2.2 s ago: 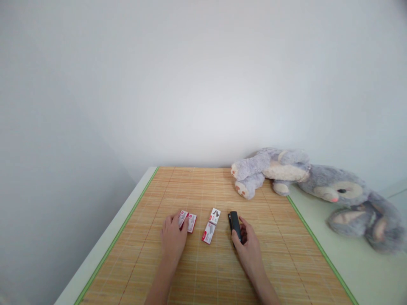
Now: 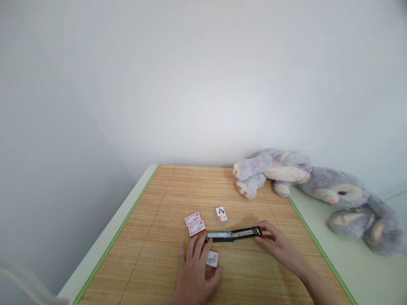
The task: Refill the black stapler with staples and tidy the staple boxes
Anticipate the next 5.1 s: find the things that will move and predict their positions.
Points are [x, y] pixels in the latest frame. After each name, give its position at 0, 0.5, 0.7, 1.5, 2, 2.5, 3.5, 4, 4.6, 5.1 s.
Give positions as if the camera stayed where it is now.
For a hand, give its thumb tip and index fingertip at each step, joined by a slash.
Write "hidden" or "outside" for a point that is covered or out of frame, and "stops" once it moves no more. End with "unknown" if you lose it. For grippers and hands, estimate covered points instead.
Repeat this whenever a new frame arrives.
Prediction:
black stapler: [228, 236] [228, 235] [228, 235] [228, 235] [228, 235] [228, 235] [228, 235] [228, 234] [219, 231] [219, 235]
white staple box with a red corner: [211, 258] [221, 261] [226, 259] [218, 259] [217, 260] [213, 259] [224, 260] [224, 259] [224, 259] [228, 267]
left hand: [214, 267]/[214, 240] [219, 271]/[220, 257] [225, 275]/[224, 250] [214, 272]/[210, 241] [211, 272]/[211, 242] [213, 270]/[211, 258] [223, 271]/[222, 255] [225, 268]/[218, 238] [226, 273]/[219, 242] [230, 277]/[226, 259]
right hand: [259, 238]/[255, 228] [237, 255]/[231, 261] [237, 256]/[238, 257] [218, 244]/[216, 238] [212, 235]/[211, 239] [218, 261]/[215, 263] [232, 269]/[230, 262] [257, 243]/[250, 225] [217, 237]/[218, 229] [216, 239]/[218, 233]

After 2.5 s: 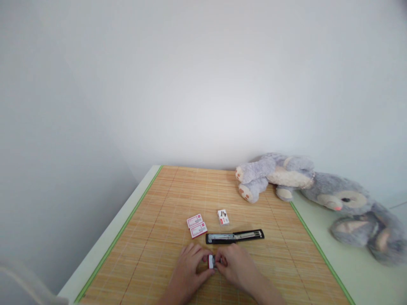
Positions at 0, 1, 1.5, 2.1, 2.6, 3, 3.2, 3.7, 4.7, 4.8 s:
black stapler: [230, 237] [230, 237] [231, 237] [222, 234] [222, 238] [225, 238] [236, 238] [244, 238] [232, 213] [233, 213]
white staple box with a red corner: [215, 262] [226, 263] [226, 263] [226, 262] [230, 270] [228, 270] [217, 256] [214, 223] [213, 226] [212, 223]
red-bordered staple box: [198, 230] [198, 230] [198, 230] [198, 230] [198, 230] [198, 230] [198, 230] [205, 229] [205, 235] [204, 234]
left hand: [215, 272]/[213, 260] [225, 274]/[224, 258] [227, 271]/[221, 240] [228, 276]/[222, 244] [232, 281]/[229, 262] [228, 279]/[225, 264] [217, 261]/[218, 249] [213, 227]/[213, 218] [212, 232]/[213, 222] [210, 229]/[211, 220]
right hand: [221, 264]/[218, 265] [234, 272]/[232, 266] [260, 247]/[253, 229] [220, 239]/[221, 232] [219, 242]/[221, 236] [223, 243]/[223, 235] [233, 240]/[234, 235] [242, 239]/[243, 235] [227, 217]/[228, 209] [229, 217]/[229, 210]

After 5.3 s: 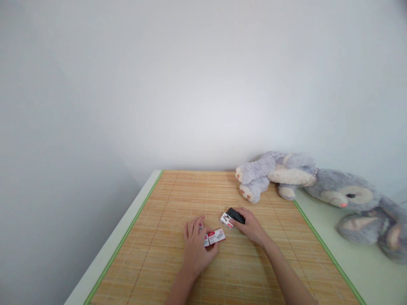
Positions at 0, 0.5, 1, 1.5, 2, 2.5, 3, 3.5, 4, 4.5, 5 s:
white staple box with a red corner: [216, 236] [204, 239] [198, 239] [198, 239] [200, 238] [201, 253] [197, 272] [192, 273] [200, 258] [205, 250] [203, 254]
red-bordered staple box: [200, 225] [196, 228] [196, 228] [196, 228] [196, 228] [196, 228] [203, 229] [205, 229] [206, 230] [207, 228] [202, 230]
red-bordered staple box: [205, 241] [192, 246] [184, 249] [175, 243] [188, 241] [188, 245] [193, 243] [193, 254] [200, 245] [205, 239] [201, 242]
left hand: [214, 242]/[213, 234] [200, 244]/[198, 238] [192, 248]/[190, 241] [181, 239]/[180, 235] [197, 237]/[195, 232] [198, 253]/[200, 249] [193, 255]/[199, 231] [198, 278]/[195, 241] [210, 267]/[206, 227] [215, 252]/[211, 233] [208, 245]/[204, 240]

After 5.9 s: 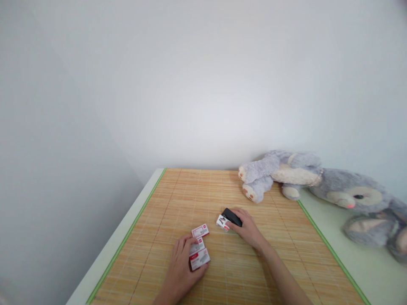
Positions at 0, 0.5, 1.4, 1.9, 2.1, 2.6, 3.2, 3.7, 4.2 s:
black stapler: [232, 218] [232, 217] [217, 226] [205, 229] [202, 232] [201, 240] [205, 249] [182, 239] [181, 240]
small white box with a dark picture: [223, 223] [223, 222] [207, 233] [195, 231] [192, 232] [189, 234] [180, 224] stops
white staple box with a red corner: [200, 259] [178, 255] [192, 250] [188, 254] [186, 253] [186, 252] hidden hidden hidden
red-bordered staple box: [200, 231] [200, 231] [195, 231] [183, 226] [182, 226] [180, 226] [172, 220] stops
red-bordered staple box: [196, 246] [178, 242] [181, 243] [183, 244] [181, 244] [179, 242] hidden hidden hidden
left hand: [201, 263]/[200, 243] [180, 256]/[182, 235] [200, 244]/[192, 231] [192, 251]/[185, 230] [190, 249]/[183, 230] [189, 248]/[188, 229] [178, 236]/[177, 221] [172, 238]/[175, 223] [172, 238]/[175, 224]
right hand: [228, 223]/[227, 212] [228, 223]/[227, 212] [210, 235]/[211, 224] [199, 232]/[204, 226] [194, 236]/[201, 231] [196, 245]/[199, 240] [208, 274]/[204, 236] [185, 261]/[184, 238] [185, 264]/[185, 238]

